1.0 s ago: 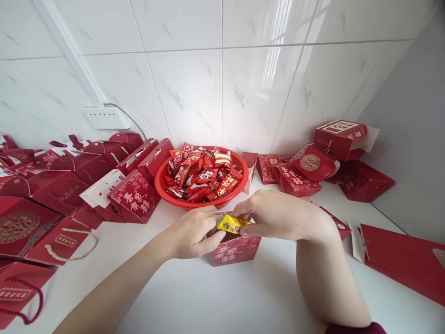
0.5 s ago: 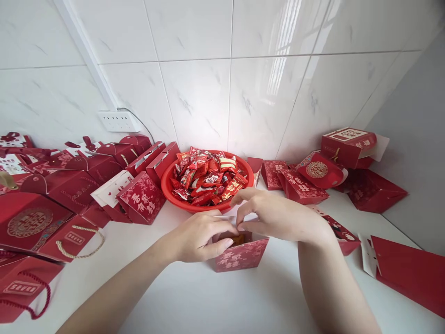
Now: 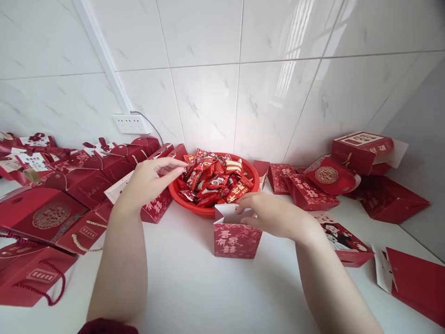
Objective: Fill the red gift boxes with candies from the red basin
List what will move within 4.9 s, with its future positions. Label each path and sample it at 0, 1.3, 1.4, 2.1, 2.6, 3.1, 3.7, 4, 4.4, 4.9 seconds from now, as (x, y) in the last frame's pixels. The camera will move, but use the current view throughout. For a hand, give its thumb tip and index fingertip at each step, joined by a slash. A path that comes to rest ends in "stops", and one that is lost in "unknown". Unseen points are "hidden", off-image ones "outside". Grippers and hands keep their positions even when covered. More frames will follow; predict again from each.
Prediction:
red and white wrapped candy: (188, 195) (186, 191) (185, 190) (198, 171) (205, 180) (213, 178) stops
left hand: (184, 173)/(186, 170) (182, 187)/(178, 191) (181, 184)/(177, 188) (190, 169)/(190, 171) (199, 175)/(198, 178) (192, 192)/(188, 194) (185, 196)/(193, 196) (188, 194)/(192, 195) (183, 179)/(184, 181) (186, 189)/(187, 187)
right hand: (246, 216)/(238, 215) (250, 207)/(249, 210) (250, 207)/(248, 210) (249, 206)/(248, 212) (249, 206)/(248, 212) (249, 206)/(248, 212) (249, 207)/(250, 213) stops

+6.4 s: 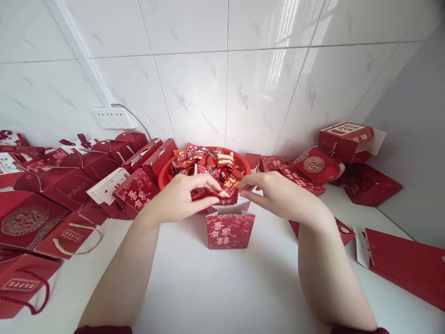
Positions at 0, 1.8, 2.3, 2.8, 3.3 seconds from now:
red floral gift box: (229, 226) (235, 247) stops
left hand: (214, 198)/(218, 192) (227, 233)/(242, 238) (228, 233)/(247, 237) (228, 233)/(245, 239) (228, 232)/(249, 238)

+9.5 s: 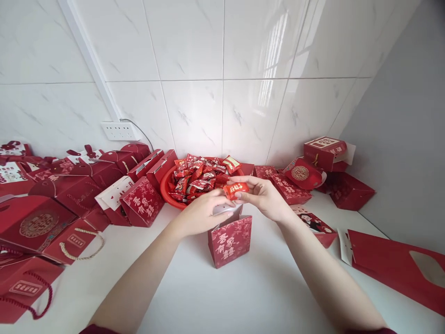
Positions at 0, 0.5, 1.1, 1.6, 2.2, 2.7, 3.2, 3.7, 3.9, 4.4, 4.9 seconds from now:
orange-red candy with gold lettering: (236, 189) (232, 210) (230, 210) (233, 222) (229, 228) (234, 221) (234, 220) (228, 201) (238, 208) (238, 224) (240, 230)
left hand: (234, 213)/(240, 208) (237, 210)/(230, 220) (232, 213)/(229, 216) (224, 220)/(230, 221) (230, 226)/(231, 227) (230, 225)/(233, 219) (232, 224)/(234, 215) (232, 209)/(235, 207) (232, 212)/(236, 206) (237, 227)/(242, 223) (244, 236)/(241, 228)
right hand: (237, 196)/(231, 180) (234, 217)/(230, 211) (235, 221)/(235, 211) (244, 224)/(235, 221) (240, 232)/(236, 232) (246, 226)/(243, 222) (249, 222)/(244, 224) (244, 225)/(241, 216) (247, 216)/(244, 207) (248, 228)/(244, 224) (249, 235)/(245, 230)

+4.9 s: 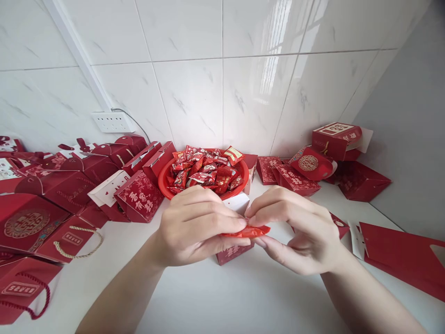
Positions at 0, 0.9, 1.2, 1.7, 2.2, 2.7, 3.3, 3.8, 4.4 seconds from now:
orange-red candy with gold lettering: (247, 232) (247, 230) (245, 227) (242, 219) (242, 220) (244, 218) (242, 219) (244, 212) (248, 218)
left hand: (252, 240)/(248, 231) (242, 226)/(247, 235) (240, 227)/(244, 232) (243, 221)/(241, 222) (242, 222)/(244, 222) (240, 218)/(239, 224) (237, 219)/(237, 223) (233, 213)/(239, 214) (239, 219)/(242, 223)
right hand: (258, 238)/(254, 233) (251, 235)/(250, 238) (252, 230)/(250, 234) (253, 224)/(250, 221) (253, 223)/(252, 222) (253, 222)/(250, 221) (250, 223)/(248, 224) (263, 215)/(261, 216) (258, 222)/(257, 223)

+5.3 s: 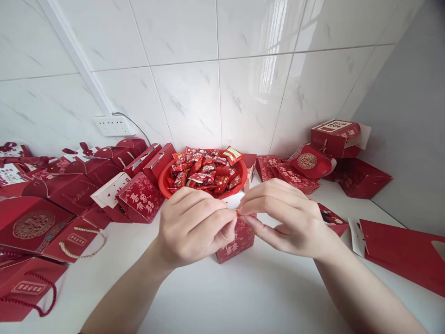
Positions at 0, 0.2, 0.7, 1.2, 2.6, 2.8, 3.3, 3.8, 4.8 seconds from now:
red floral gift box: (236, 238) (236, 238) (231, 233) (235, 225) (235, 232) (235, 232) (206, 266) (89, 272) (98, 234)
left hand: (233, 214)/(231, 220) (228, 210)/(232, 214) (223, 218)/(224, 213) (226, 205)/(230, 208) (225, 217)/(220, 225) (234, 218)/(220, 226) (213, 242)/(208, 255) (94, 244)/(95, 247) (92, 212)/(81, 219)
right hand: (247, 218)/(246, 219) (248, 213)/(247, 213) (247, 203)/(241, 209) (285, 175)/(275, 178) (258, 214)/(257, 216) (254, 221)/(254, 220) (226, 241)/(227, 247) (241, 230)/(241, 233) (251, 217)/(249, 218)

